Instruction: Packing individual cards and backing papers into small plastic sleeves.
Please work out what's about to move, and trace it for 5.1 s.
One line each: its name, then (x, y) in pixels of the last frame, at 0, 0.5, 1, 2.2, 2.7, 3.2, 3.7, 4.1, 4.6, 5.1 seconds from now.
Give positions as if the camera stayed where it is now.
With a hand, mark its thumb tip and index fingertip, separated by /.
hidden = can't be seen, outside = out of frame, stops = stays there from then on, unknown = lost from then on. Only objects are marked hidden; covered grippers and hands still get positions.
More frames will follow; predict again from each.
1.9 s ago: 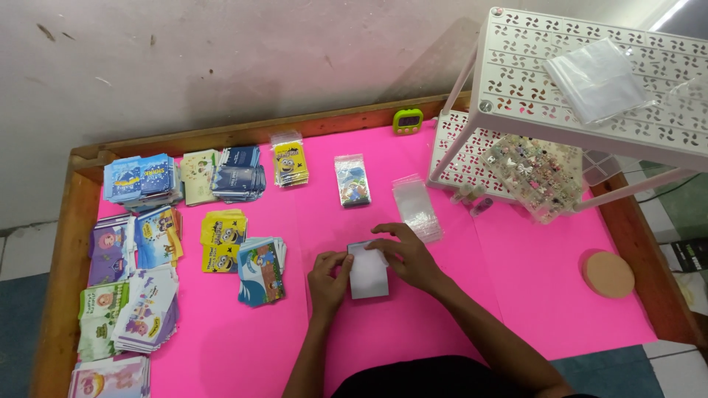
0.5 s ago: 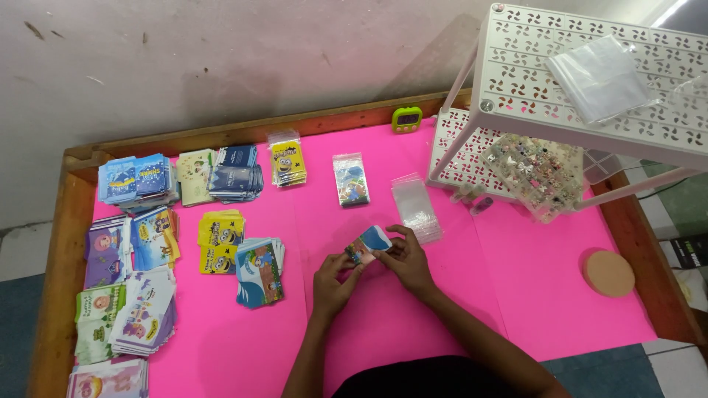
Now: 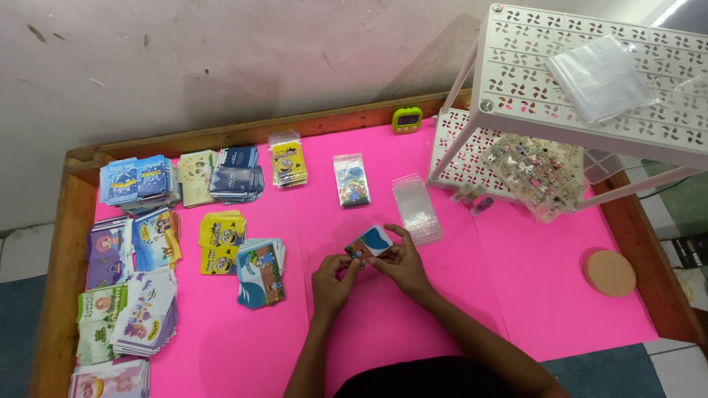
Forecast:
folded blue cartoon card envelope: (368, 245) (369, 245) (368, 243) (357, 237) (366, 268) (369, 266) (364, 279) (358, 283) (355, 270) (371, 260)
left hand: (361, 261)/(356, 261) (361, 263)/(356, 265) (358, 263)/(357, 269) (353, 257)/(356, 264) (354, 262)/(350, 252) (365, 269)/(356, 262) (358, 265)/(355, 261) (347, 260)/(348, 263) (335, 257)/(338, 258) (379, 280)/(367, 262)
right hand: (368, 263)/(384, 225) (366, 267)/(379, 230) (374, 259)/(389, 222) (370, 253)/(373, 231) (374, 257)/(368, 264) (371, 251)/(367, 258) (362, 266)/(358, 271) (362, 271)/(362, 273) (377, 267)/(378, 272) (376, 247)/(370, 250)

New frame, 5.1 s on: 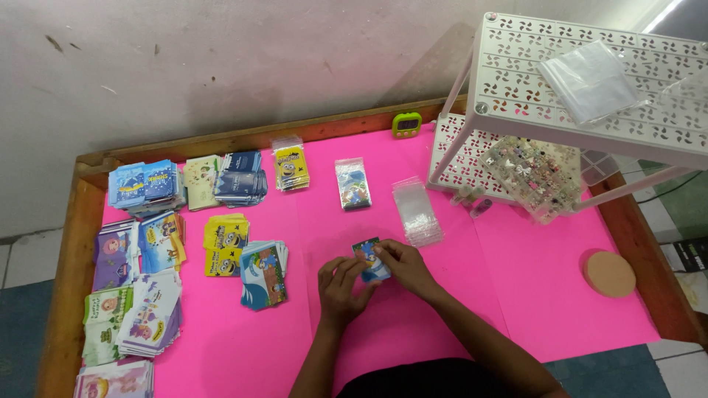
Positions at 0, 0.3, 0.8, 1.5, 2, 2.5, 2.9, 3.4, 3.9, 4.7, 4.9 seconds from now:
folded blue cartoon card envelope: (372, 261) (371, 283) (356, 273) (364, 251) (368, 253) (362, 251) (376, 261) (376, 261) (375, 260) (372, 255) (365, 262)
clear plastic sleeve: (417, 211) (417, 211) (417, 211) (417, 211) (417, 211) (417, 211) (411, 205) (380, 229) (329, 250) stops
left hand: (380, 281)/(367, 263) (362, 263)/(360, 260) (335, 258)/(338, 261) (353, 259)/(351, 255) (354, 261)/(349, 254) (349, 260)/(345, 254) (360, 262)/(353, 251) (360, 264)/(358, 253) (332, 254)/(333, 243) (331, 252)/(337, 244) (332, 252)/(342, 247)
right hand: (376, 249)/(370, 252) (365, 265)/(361, 267) (376, 267)/(377, 269) (371, 259)/(373, 254) (361, 270)/(372, 250) (402, 242)/(404, 233) (410, 218)/(416, 213) (386, 244)/(385, 239) (369, 269)/(374, 242) (376, 250)/(378, 245) (369, 258)/(371, 253)

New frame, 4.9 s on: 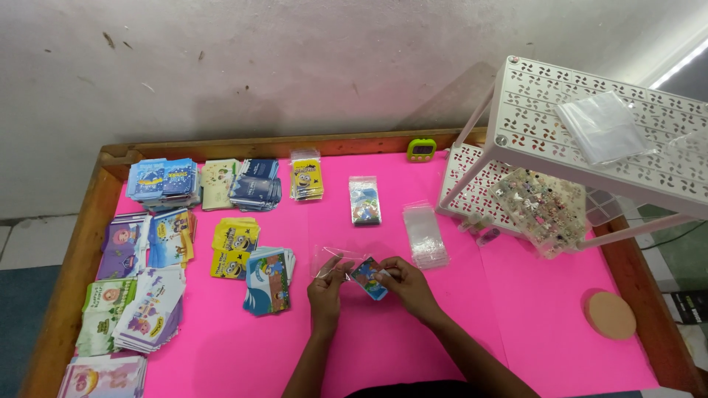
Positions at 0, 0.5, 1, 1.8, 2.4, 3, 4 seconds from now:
folded blue cartoon card envelope: (372, 279) (372, 281) (361, 275) (367, 274) (370, 272) (371, 276) (370, 252)
clear plastic sleeve: (335, 263) (342, 265) (344, 273) (363, 271) (371, 272) (375, 277) (373, 253)
left hand: (340, 266)/(350, 262) (355, 273)/(350, 256) (354, 273)/(346, 257) (351, 275)/(346, 269) (356, 276)/(347, 266) (350, 273)/(349, 268) (358, 243)/(357, 238)
right hand: (376, 275)/(378, 271) (374, 278)/(373, 267) (373, 281)/(373, 275) (374, 281)/(378, 277) (375, 280)/(377, 271) (377, 278)/(381, 271) (375, 245)/(375, 241)

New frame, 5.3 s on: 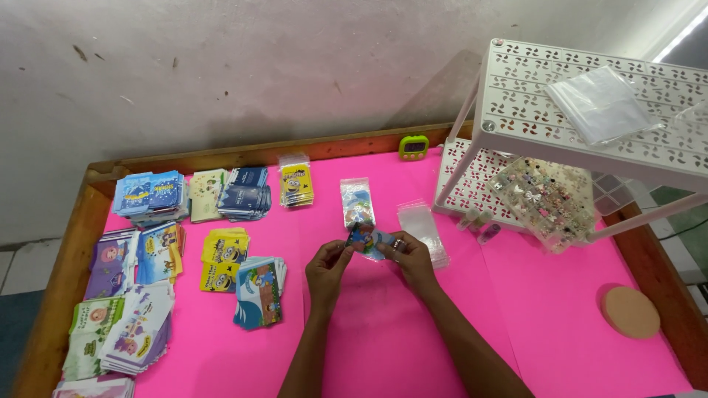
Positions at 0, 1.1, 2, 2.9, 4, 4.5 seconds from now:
clear plastic sleeve: (374, 244) (373, 245) (371, 245) (367, 252) (360, 234) (362, 233)
right hand: (378, 246)/(382, 243) (375, 252)/(378, 242) (375, 252)/(380, 245) (374, 252)/(374, 248) (408, 225)/(381, 236) (375, 248)/(375, 245)

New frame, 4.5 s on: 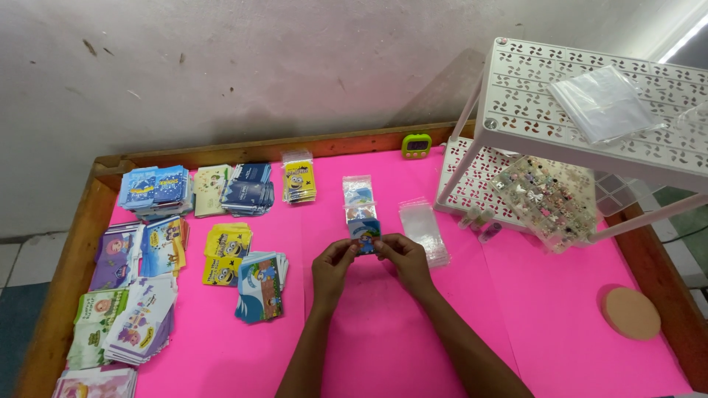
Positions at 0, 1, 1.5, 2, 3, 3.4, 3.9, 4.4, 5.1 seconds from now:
folded blue cartoon card envelope: (365, 235) (362, 232) (357, 203) stops
clear plastic sleeve: (364, 229) (361, 227) (357, 200) stops
blue cartoon card with white back and flaps: (258, 290) (258, 290) (258, 290) (258, 290) (258, 290) (258, 290) (258, 290) (256, 278) (324, 263)
left hand: (358, 245)/(356, 242) (353, 244)/(352, 241) (332, 242)/(332, 235) (329, 242)/(331, 235) (329, 243)/(330, 236) (328, 243)/(330, 235) (291, 251)/(282, 250) (276, 274)/(274, 279) (321, 254)/(314, 261)
right hand: (376, 244)/(376, 242) (372, 247)/(378, 232) (364, 213)/(367, 202) (368, 214)/(368, 208) (368, 219)/(366, 214) (364, 225)/(364, 218) (365, 292)/(363, 290) (365, 295)/(361, 293) (371, 283)/(367, 275)

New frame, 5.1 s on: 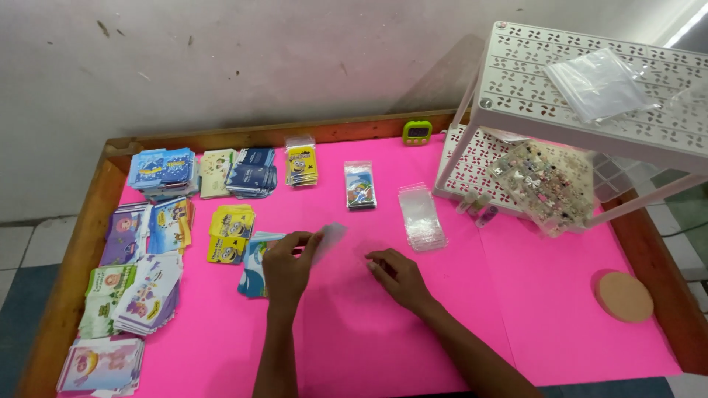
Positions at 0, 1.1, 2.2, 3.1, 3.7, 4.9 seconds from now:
blue cartoon card with white back and flaps: (325, 243) (378, 270) (371, 275) (366, 249) stops
small purple glue applicator: (486, 216) (486, 216) (486, 216) (486, 216) (475, 221) (395, 279)
left hand: (322, 233)/(315, 241) (376, 257)/(375, 259) (368, 260)/(365, 263) (371, 257)/(357, 238) (365, 248)/(359, 238) (361, 269)/(360, 247)
right hand: (370, 264)/(367, 257) (378, 261)/(377, 254) (385, 262)/(385, 261) (447, 236)/(453, 239) (467, 222)/(480, 218) (385, 281)/(393, 274)

